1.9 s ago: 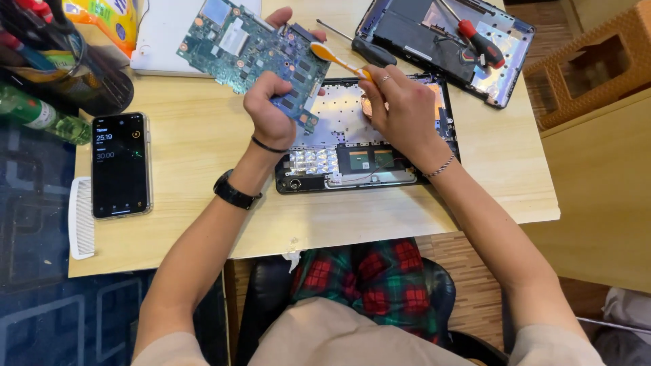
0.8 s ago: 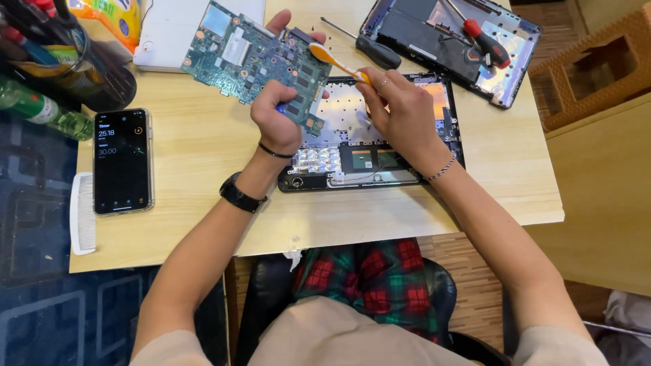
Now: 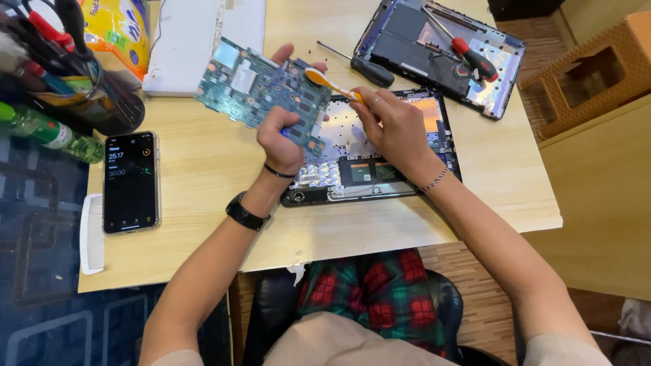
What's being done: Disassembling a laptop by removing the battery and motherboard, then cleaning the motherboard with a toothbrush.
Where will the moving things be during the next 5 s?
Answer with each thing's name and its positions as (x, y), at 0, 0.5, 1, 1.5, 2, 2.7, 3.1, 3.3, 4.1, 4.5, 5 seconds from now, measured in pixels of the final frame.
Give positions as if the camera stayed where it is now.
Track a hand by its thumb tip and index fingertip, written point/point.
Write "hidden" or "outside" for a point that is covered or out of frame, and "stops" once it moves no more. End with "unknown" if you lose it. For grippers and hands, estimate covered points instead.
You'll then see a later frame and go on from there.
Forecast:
green laptop motherboard: (267, 91) (279, 97) (268, 86) (287, 97) (269, 86) (297, 89) (317, 102) (322, 104) stops
orange and white toothbrush: (345, 93) (348, 93) (343, 86) (345, 90) (349, 87) (377, 86) (367, 98) (361, 98) (360, 95) (371, 96) (364, 97)
left hand: (292, 111)/(291, 106) (305, 114)/(302, 51) (299, 108)/(315, 114) (296, 119)/(313, 127) (302, 109)/(300, 45) (292, 106)/(331, 65) (330, 113)/(328, 118) (335, 122)/(339, 104) stops
right hand: (357, 104)/(356, 93) (358, 104)/(356, 91) (356, 100)/(355, 88) (355, 101)/(354, 90) (361, 101)/(360, 91) (377, 98)/(379, 84) (378, 95)/(385, 101) (371, 96)/(381, 102) (367, 96)/(373, 100) (374, 94)/(378, 98) (372, 95)/(378, 97)

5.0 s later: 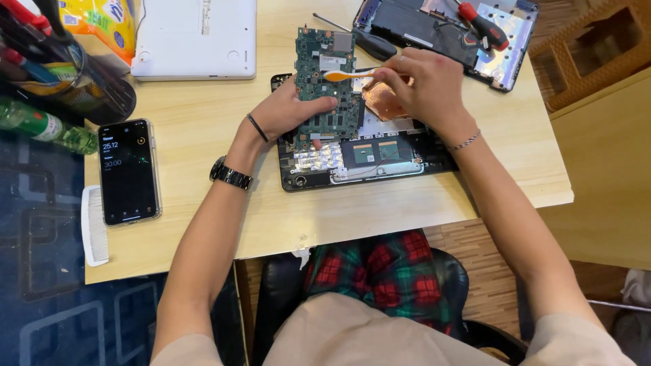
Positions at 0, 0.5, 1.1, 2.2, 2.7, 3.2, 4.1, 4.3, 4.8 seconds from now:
orange and white toothbrush: (367, 74) (362, 75) (355, 74) (376, 69) (354, 67) (363, 63) (382, 54) (357, 58) (356, 59)
right hand: (375, 71)/(382, 73) (374, 70)/(380, 76) (370, 70)/(376, 76) (379, 74)/(385, 74) (371, 73)/(383, 79) (373, 70)/(381, 75) (383, 54)/(394, 58) (371, 57)/(382, 60) (371, 61)/(379, 63)

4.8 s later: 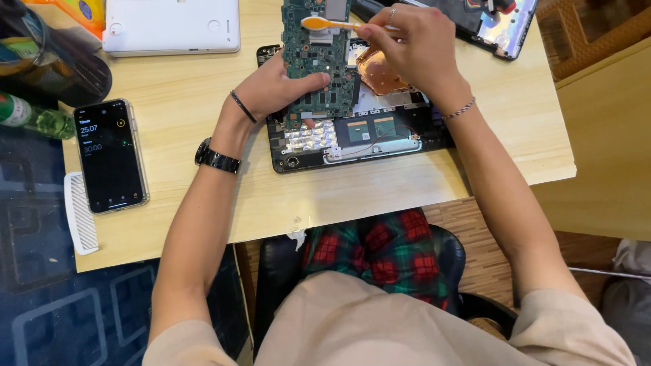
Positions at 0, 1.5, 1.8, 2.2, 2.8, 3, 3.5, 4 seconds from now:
green laptop motherboard: (318, 57) (346, 51) (349, 24) (357, 69) (337, 43) (332, 35) (341, 40) (338, 43)
orange and white toothbrush: (348, 25) (392, 5) (402, 6) (415, 7) (390, 7) (416, 2) (387, 6) (381, 14)
left hand: (332, 77)/(333, 65) (291, 35)/(363, 18) (314, 54)/outside (312, 67)/(340, 59) (329, 63)/(332, 37) (325, 56)/(324, 26) (334, 64)/(332, 24) (333, 64)/(330, 20)
right hand: (365, 27)/(374, 29) (406, 16)/(372, 30) (406, 10)/(424, 31) (397, 13)/(405, 39) (407, 8)/(408, 14) (413, 6)/(420, 10) (397, 6)/(410, 20) (392, 24)/(403, 32)

